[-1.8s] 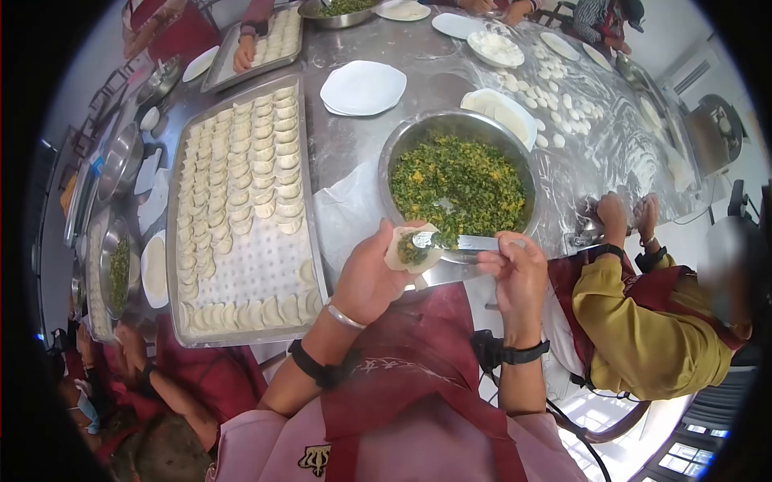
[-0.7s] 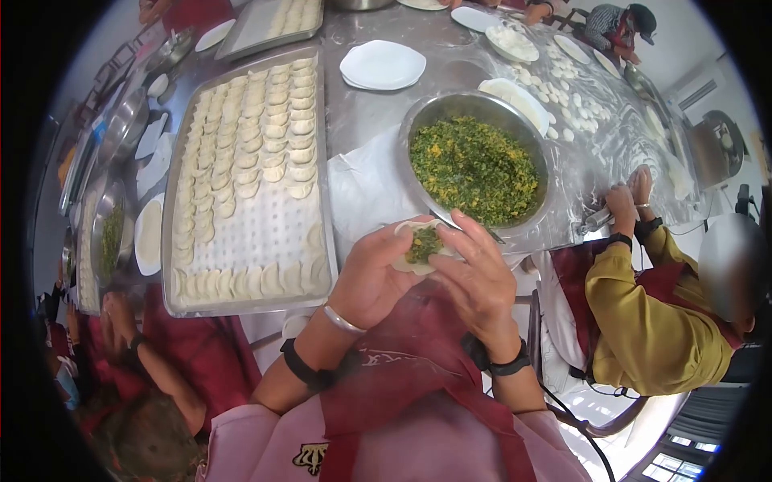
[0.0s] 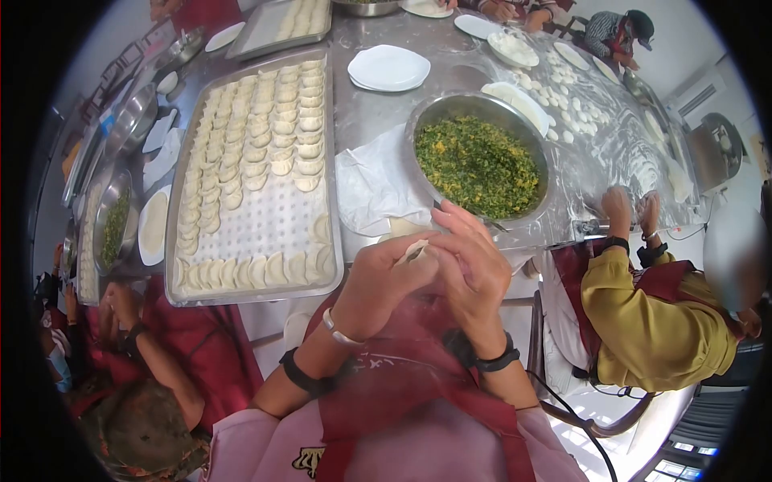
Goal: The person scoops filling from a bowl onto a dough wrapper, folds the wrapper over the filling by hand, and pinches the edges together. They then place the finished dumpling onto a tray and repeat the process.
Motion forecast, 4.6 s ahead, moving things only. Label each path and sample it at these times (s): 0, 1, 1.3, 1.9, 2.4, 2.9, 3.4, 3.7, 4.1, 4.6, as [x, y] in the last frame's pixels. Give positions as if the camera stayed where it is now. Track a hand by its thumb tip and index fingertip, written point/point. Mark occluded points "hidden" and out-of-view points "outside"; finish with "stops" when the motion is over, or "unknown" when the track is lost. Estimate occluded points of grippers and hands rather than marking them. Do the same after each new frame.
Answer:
dumpling wrapper with filling: [415, 252] [426, 242] [423, 245] [425, 252] [427, 254] [427, 263] [419, 266] [420, 254] stops
left hand: [429, 259]/[442, 242] [415, 256]/[420, 227] [417, 261]/[422, 232] [417, 261]/[423, 234] [419, 266]/[428, 239] [419, 272]/[429, 237] [413, 274]/[425, 232] [414, 270]/[415, 230] [419, 270]/[423, 233] [420, 270]/[428, 235]
right hand: [434, 247]/[435, 236] [432, 261]/[442, 239] [437, 257]/[438, 244] [429, 264]/[437, 244] [436, 265]/[441, 239] [432, 272]/[432, 253] [423, 278]/[423, 244] [433, 265]/[436, 243] [432, 266]/[434, 251] [424, 271]/[431, 234]

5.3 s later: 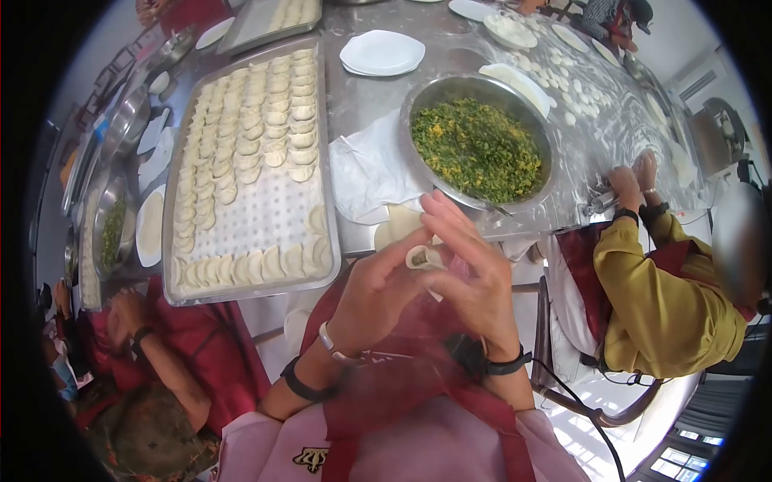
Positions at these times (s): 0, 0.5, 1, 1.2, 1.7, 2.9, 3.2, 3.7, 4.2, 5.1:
dumpling wrapper with filling: [422, 259] [423, 260] [428, 273] [428, 279] [413, 270] [415, 253] [415, 252] [415, 257] [417, 273] [408, 262]
left hand: [428, 273]/[429, 231] [420, 270]/[422, 228] [422, 284]/[430, 243] [423, 283]/[430, 241] [422, 280]/[423, 245] [395, 258]/[421, 220] [395, 258]/[420, 219] [385, 249]/[427, 228] [378, 254]/[429, 245] [417, 279]/[419, 241]
right hand: [418, 272]/[419, 228] [417, 265]/[417, 253] [413, 288]/[404, 250] [411, 289]/[406, 267] [405, 284]/[403, 255] [412, 254]/[422, 207] [428, 253]/[433, 231] [424, 258]/[431, 221] [419, 282]/[419, 256] [415, 268]/[416, 256]

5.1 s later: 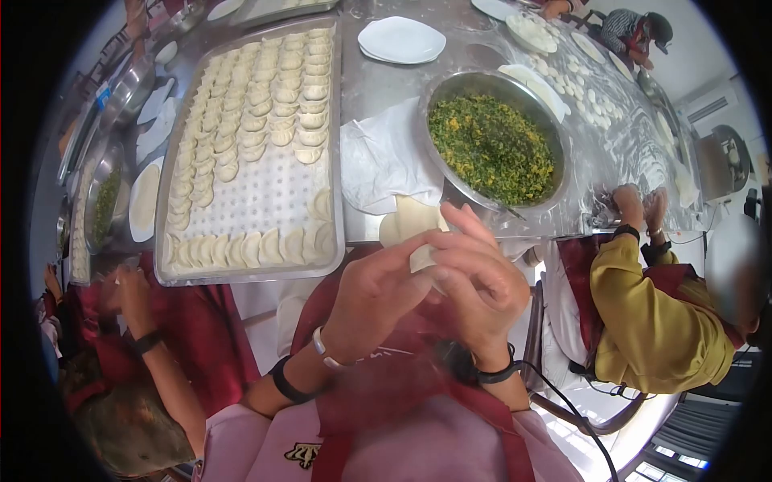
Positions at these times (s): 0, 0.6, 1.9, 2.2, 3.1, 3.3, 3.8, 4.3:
dumpling wrapper with filling: [423, 260] [424, 273] [427, 277] [424, 277] [390, 253] [383, 249] [376, 261] [401, 230]
left hand: [431, 279]/[434, 238] [422, 281]/[431, 243] [418, 277]/[435, 250] [416, 280]/[431, 253] [376, 257]/[392, 227] [373, 247]/[389, 218] [365, 264]/[384, 238] [389, 230]/[417, 196]
right hand: [431, 267]/[434, 255] [427, 273]/[428, 260] [514, 259]/[522, 241] [528, 223]/[549, 207] [547, 180]/[566, 165] [551, 176]/[567, 159] [550, 190]/[560, 180] [499, 212]/[511, 193]

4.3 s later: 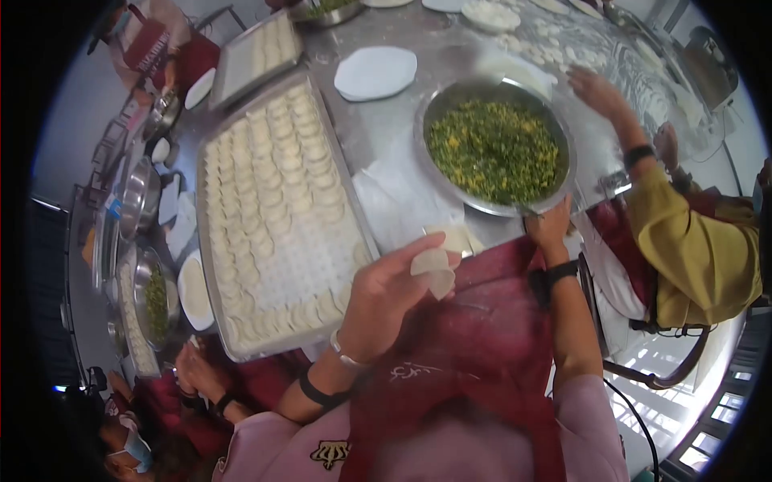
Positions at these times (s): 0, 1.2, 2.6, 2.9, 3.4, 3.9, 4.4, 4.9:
dumpling wrapper with filling: [433, 271] hidden [459, 287] [450, 280] [329, 256] [336, 255] [341, 257] [343, 260]
left hand: [423, 276]/[438, 236] [480, 293]/[484, 279] [436, 282]/[464, 262] [431, 280]/[446, 258] [330, 259]/[323, 241] [334, 255]/[333, 254] [341, 259]/[335, 254] [365, 289]/[348, 266]
right hand: [521, 206]/[526, 185] [470, 294]/[465, 280] [455, 289]/[454, 247] [446, 287]/[443, 250] [468, 283]/[461, 270] [475, 284]/[467, 272] [488, 265]/[486, 250] [475, 253]/[475, 234]

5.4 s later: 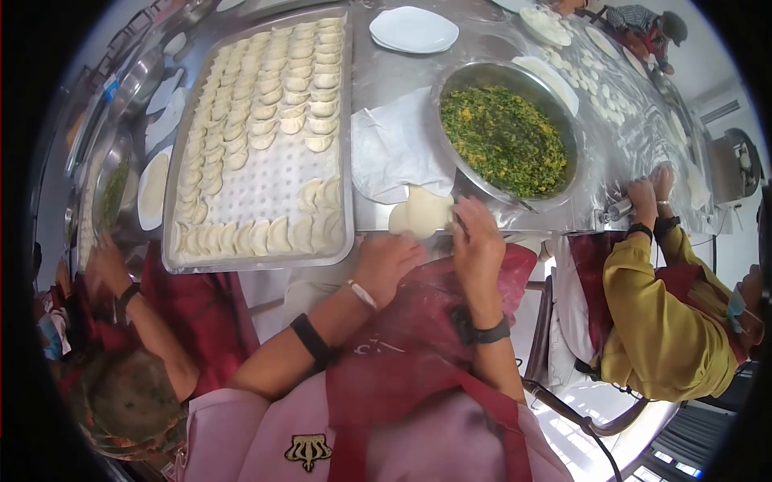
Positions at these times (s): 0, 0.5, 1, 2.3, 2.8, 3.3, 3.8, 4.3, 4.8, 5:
metal filling spatula: [523, 204] [523, 204] [523, 204] [523, 204] [523, 204] [523, 204] [523, 204] [523, 190] [521, 152] [525, 132]
round dough wrapper: [410, 219] [408, 219] [433, 208] [382, 199] [413, 236] [433, 259] [470, 251] [449, 220] [449, 211] [440, 208]
small stack of dough wrappers: [428, 207] [420, 200] [435, 205] [431, 181] [416, 177] stops
left hand: [414, 241]/[417, 242] [411, 228]/[415, 233] [430, 220]/[432, 214] [349, 189]/[351, 179] [393, 227]/[403, 217] [414, 245]/[404, 242] [460, 214]/[484, 237] [452, 214]/[463, 217] [453, 202]/[464, 207] [445, 202]/[455, 206]
right hand: [455, 225]/[457, 207] [427, 228]/[428, 203] [442, 218]/[444, 197] [441, 194]/[440, 174] [445, 209]/[416, 211] [456, 250]/[452, 242] [524, 237]/[529, 221] [526, 184]/[530, 175] [518, 144]/[521, 140] [523, 125]/[527, 119]

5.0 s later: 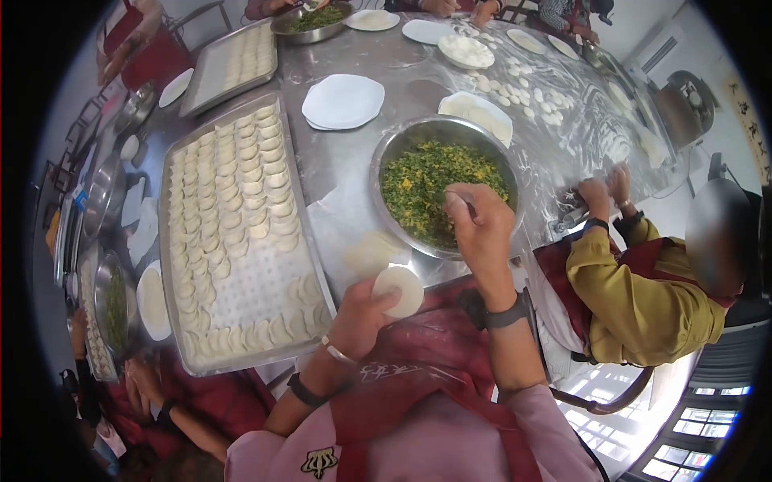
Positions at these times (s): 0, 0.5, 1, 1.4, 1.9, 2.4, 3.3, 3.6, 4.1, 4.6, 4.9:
metal filling spatula: [456, 200] [404, 198] [485, 214] [470, 216] [470, 214] [458, 204] [477, 199] [446, 235] [459, 227] [456, 219] [427, 227]
round dough wrapper: [398, 292] [386, 297] [386, 288] [393, 275] [388, 250] [372, 231] [401, 208] [411, 206] [411, 223] [408, 228] [417, 223]
left hand: [400, 288]/[411, 283] [385, 292]/[398, 282] [386, 286]/[397, 274] [391, 269]/[402, 257] [381, 243]/[395, 233] [357, 218]/[374, 211] [390, 192]/[406, 190] [396, 185]/[420, 182] [388, 201]/[421, 200] [374, 204]/[413, 202] [361, 201]/[420, 197]
right hand: [451, 200]/[453, 194] [395, 200]/[400, 192] [490, 215]/[490, 211] [471, 213]/[474, 206] [472, 211]/[471, 207] [471, 196]/[467, 197] [499, 198]/[492, 195] [460, 243]/[457, 231] [489, 224]/[480, 221] [495, 225]/[485, 220] [471, 235]/[459, 229]

